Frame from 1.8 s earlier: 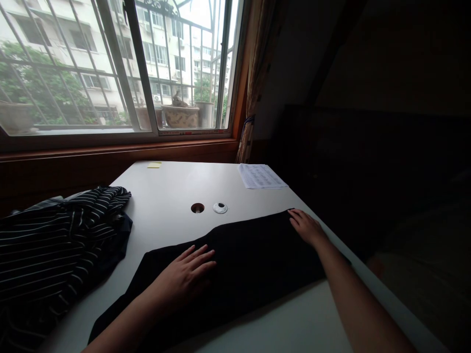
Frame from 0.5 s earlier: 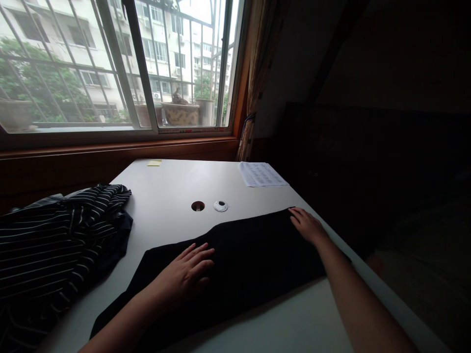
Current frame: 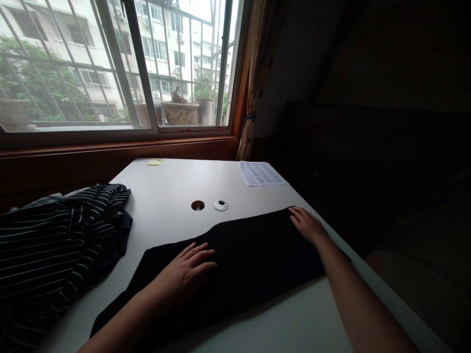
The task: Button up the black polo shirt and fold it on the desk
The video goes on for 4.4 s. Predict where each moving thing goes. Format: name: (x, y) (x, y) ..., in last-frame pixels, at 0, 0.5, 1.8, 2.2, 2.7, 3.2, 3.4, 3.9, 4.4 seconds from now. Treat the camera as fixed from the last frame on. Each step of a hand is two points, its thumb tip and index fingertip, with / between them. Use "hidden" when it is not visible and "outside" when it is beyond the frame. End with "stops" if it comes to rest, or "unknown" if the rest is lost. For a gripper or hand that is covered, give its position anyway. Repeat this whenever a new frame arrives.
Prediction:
left hand: (207, 279)/(217, 267) (205, 279)/(210, 273) (200, 276)/(202, 278) (196, 263)/(199, 265) (197, 263)/(203, 242) stops
right hand: (293, 217)/(288, 209) (293, 217)/(289, 209) (293, 217)/(289, 209) (293, 217)/(289, 209) (293, 217)/(289, 209) (294, 217)/(290, 209) (294, 217)/(290, 209) (294, 217)/(290, 208) (277, 219)/(275, 208)

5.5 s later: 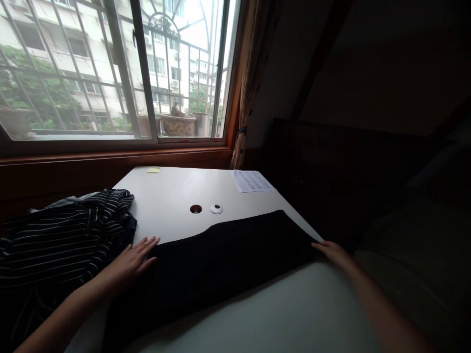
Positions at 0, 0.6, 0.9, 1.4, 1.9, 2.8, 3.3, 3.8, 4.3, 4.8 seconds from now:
black garment: (222, 268) (179, 284) (176, 285) (184, 282) (221, 274) (221, 279) (214, 292) (214, 289) stops
left hand: (153, 259)/(159, 241) (137, 265)/(145, 250) (136, 264)/(144, 248) (137, 260)/(143, 245) (142, 263)/(150, 254) (185, 244)/(185, 236) (166, 263)/(170, 256) (165, 269)/(173, 259) (211, 259)/(216, 241) (198, 240)/(199, 228)
right hand: (312, 243)/(316, 246) (193, 249)/(194, 244) (201, 280)/(201, 275) (246, 263)/(244, 241) (252, 271)/(248, 268) (258, 326)/(245, 323) outside outside outside/(201, 311) (232, 347)/(218, 304)

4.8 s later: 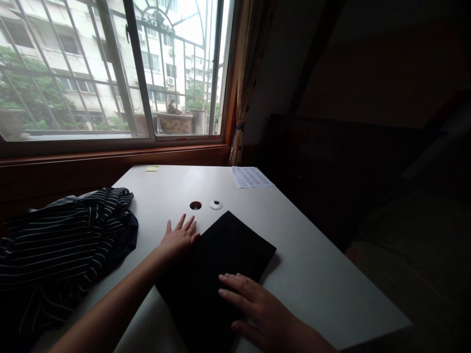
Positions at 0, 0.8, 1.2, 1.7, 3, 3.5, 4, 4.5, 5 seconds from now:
left hand: (199, 234)/(199, 223) (215, 224)/(216, 215) (190, 229)/(191, 225) (194, 252)/(198, 237) (197, 231)/(195, 217) (196, 232)/(197, 219) (209, 271)/(211, 248) (172, 250)/(172, 233) (167, 251)/(168, 234)
right hand: (235, 331)/(220, 293) (258, 268)/(253, 247) (277, 267)/(274, 252) (266, 246)/(262, 239) (211, 236)/(213, 222) (242, 232)/(242, 220) (231, 274)/(226, 251) (248, 264)/(244, 244) (195, 272)/(198, 248)

